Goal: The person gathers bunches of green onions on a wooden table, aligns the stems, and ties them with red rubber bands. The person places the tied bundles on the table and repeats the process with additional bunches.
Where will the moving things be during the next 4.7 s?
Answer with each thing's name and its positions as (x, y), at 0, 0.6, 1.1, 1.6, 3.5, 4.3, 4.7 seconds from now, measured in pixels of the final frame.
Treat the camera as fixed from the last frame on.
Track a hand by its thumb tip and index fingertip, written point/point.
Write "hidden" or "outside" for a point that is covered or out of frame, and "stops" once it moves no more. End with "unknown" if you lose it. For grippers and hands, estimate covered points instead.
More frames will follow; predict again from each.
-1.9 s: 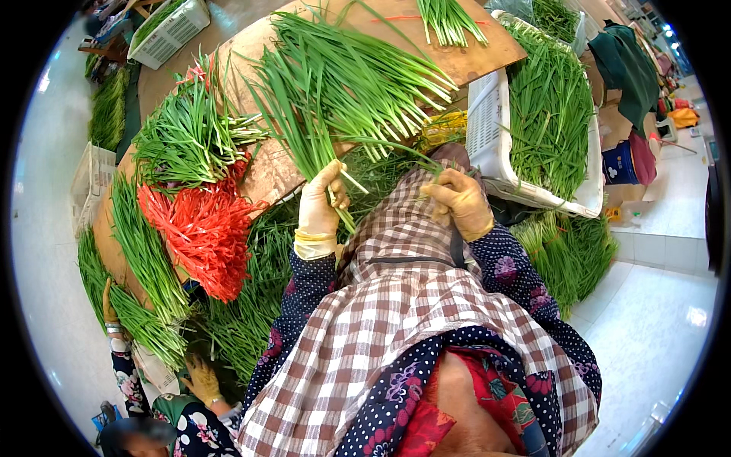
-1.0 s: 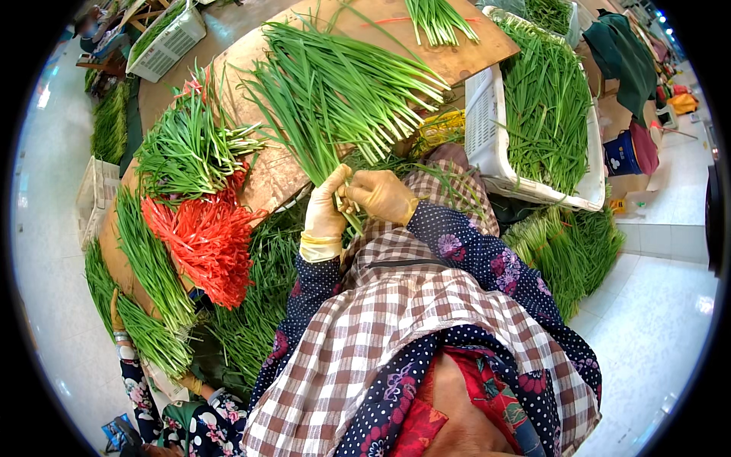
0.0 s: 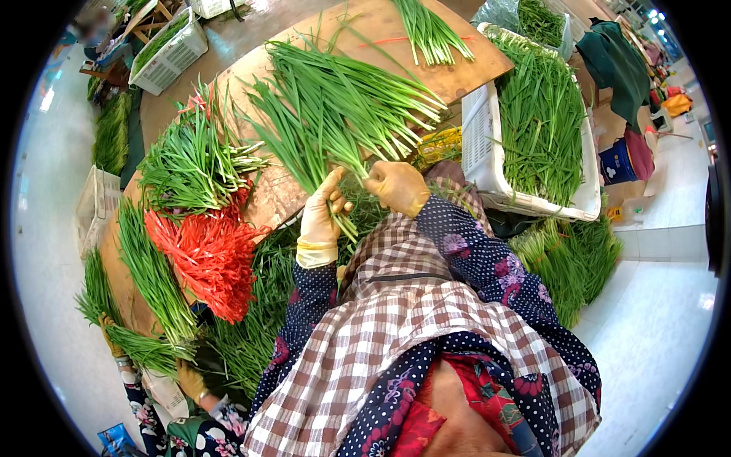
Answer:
bunch of green onions: (303, 151) (314, 156) (305, 150) (308, 148) (285, 150) (295, 150) (292, 147)
left hand: (331, 173)/(342, 171) (342, 169)/(347, 175) (330, 168)/(341, 172) (336, 170)/(342, 173) (300, 171)/(321, 161) (320, 172)/(324, 178) (315, 173)/(319, 176)
right hand: (366, 180)/(378, 182) (351, 184)/(364, 186) (404, 195)/(402, 205) (354, 190)/(356, 190) (408, 222)/(418, 225) (343, 206)/(349, 202) (357, 186)/(354, 192)

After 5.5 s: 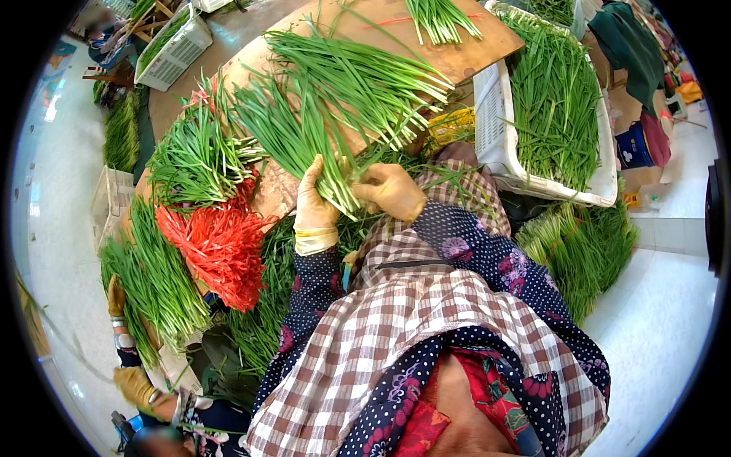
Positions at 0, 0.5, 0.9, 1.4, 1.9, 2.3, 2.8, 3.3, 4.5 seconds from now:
bunch of green onions: (294, 137) (293, 137) (295, 137) (296, 137) (285, 138) (286, 141) (296, 138) (286, 132) (285, 113)
left hand: (316, 159)/(325, 156) (314, 162)/(328, 156) (317, 163)/(336, 160) (314, 166)/(339, 160) (313, 171)/(335, 162) (312, 162)/(331, 154) (331, 160)/(339, 150) (313, 150)/(321, 135) (305, 134)/(325, 120)
right hand: (354, 191)/(355, 189) (348, 194)/(352, 191) (345, 196)/(349, 194) (354, 191)/(350, 192) (377, 172)/(380, 177) (428, 190)/(423, 192) (360, 187)/(363, 178) (438, 191)/(440, 186) (386, 140)/(398, 131)

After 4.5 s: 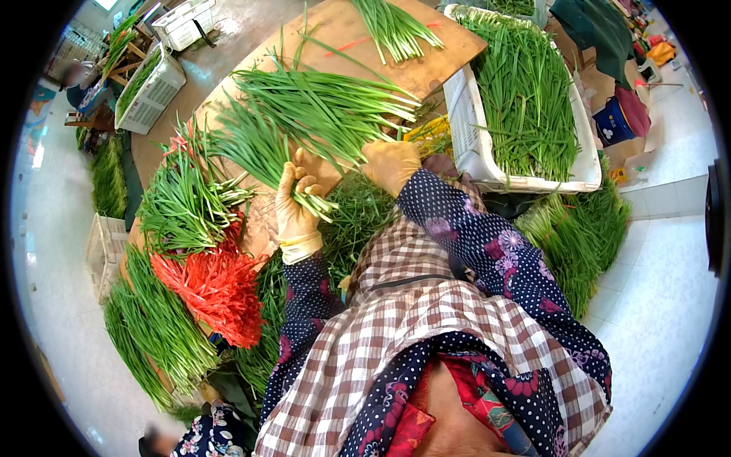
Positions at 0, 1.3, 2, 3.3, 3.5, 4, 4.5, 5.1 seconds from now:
bunch of green onions: (260, 151) (271, 151) (253, 141) outside outside outside (380, 2) (381, 17)
left hand: (282, 168)/(300, 152) (310, 160)/(316, 163) (266, 170)/(276, 145) outside outside outside outside outside/(364, 2)
right hand: (360, 164)/(371, 153) (386, 154)/(388, 166) (358, 181)/(380, 179) (347, 2)/outside (384, 6)/outside (408, 6)/outside outside (371, 1)/outside

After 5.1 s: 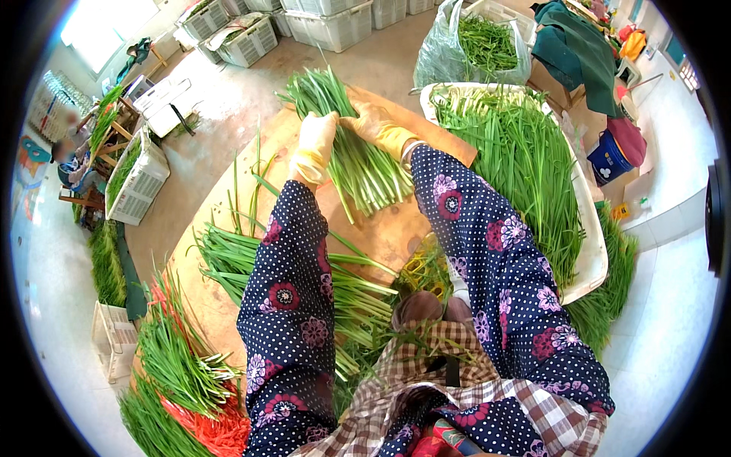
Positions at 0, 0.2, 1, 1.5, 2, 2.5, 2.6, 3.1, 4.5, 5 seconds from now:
bunch of green onions: (337, 291) (337, 291) (337, 291) (337, 291) (294, 277) (260, 303) (260, 310) (263, 320) (276, 311) (271, 304)
left hand: (331, 115)/(329, 117) (327, 120)/(327, 117) (248, 350)/(251, 334) (254, 298)/(263, 292) (261, 317)/(275, 311) (287, 338)/(301, 330) (286, 347)/(296, 339) (283, 358)/(289, 350) (289, 360)/(290, 348) (285, 355)/(285, 345)
right hand: (335, 119)/(346, 104) (345, 116)/(353, 103) (335, 224)/(324, 202) (328, 255)/(334, 219) (360, 304)/(375, 261) (331, 375)/(303, 370) (332, 389)/(306, 388) (315, 385)/(316, 371) (345, 409)/(352, 407) (310, 380)/(314, 381)

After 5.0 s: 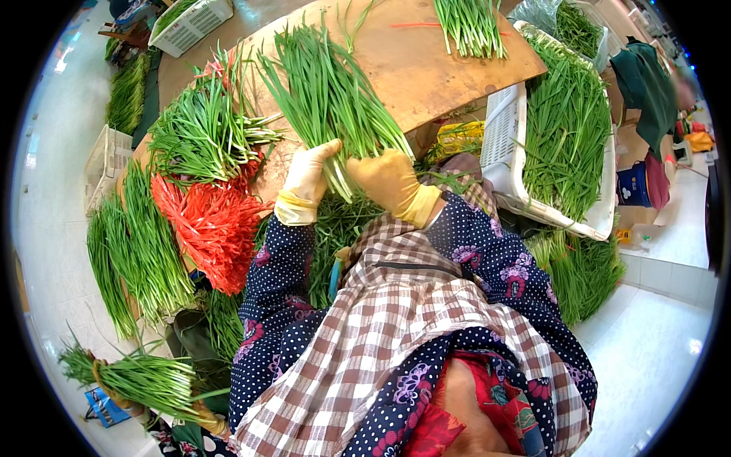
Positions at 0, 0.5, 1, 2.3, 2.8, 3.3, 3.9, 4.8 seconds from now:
left hand: (335, 143)/(338, 136) (333, 143)/(334, 135) (329, 146)/(333, 140) (327, 140)/(333, 139) (325, 141)/(329, 139) (330, 138)/(335, 138) (318, 139)/(322, 137) (345, 121)/(349, 120)
right hand: (357, 169)/(361, 171) (360, 172)/(350, 162) (386, 220)/(395, 210) (349, 173)/(365, 166) (337, 154)/(344, 148) (330, 161)/(326, 160) (374, 188)/(376, 176) (414, 243)/(405, 234)

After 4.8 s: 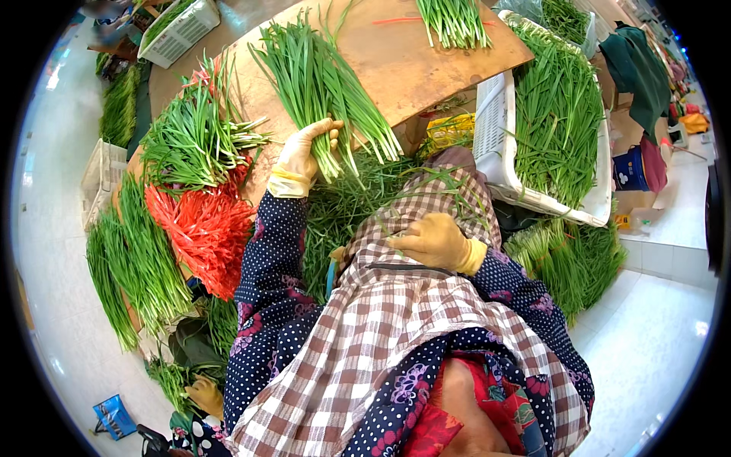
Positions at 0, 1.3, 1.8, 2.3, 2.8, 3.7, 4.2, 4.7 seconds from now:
bunch of green onions: (318, 96) (301, 99) (272, 106) (272, 101) (297, 102) (301, 103) (300, 98) (310, 93)
left hand: (329, 121)/(333, 119) (321, 138)/(320, 135) (265, 129)/(291, 124) (260, 132)/(288, 125) (301, 138)/(324, 130) (316, 139)/(317, 145) (319, 140)/(321, 145) (330, 132)/(325, 147)
right hand: (405, 239)/(395, 230) (331, 189)/(335, 197) (382, 185)/(385, 163) (358, 220)/(363, 208) (408, 146)/(397, 154) (382, 166)/(379, 163) (344, 153)/(352, 139) (348, 146)/(349, 139)

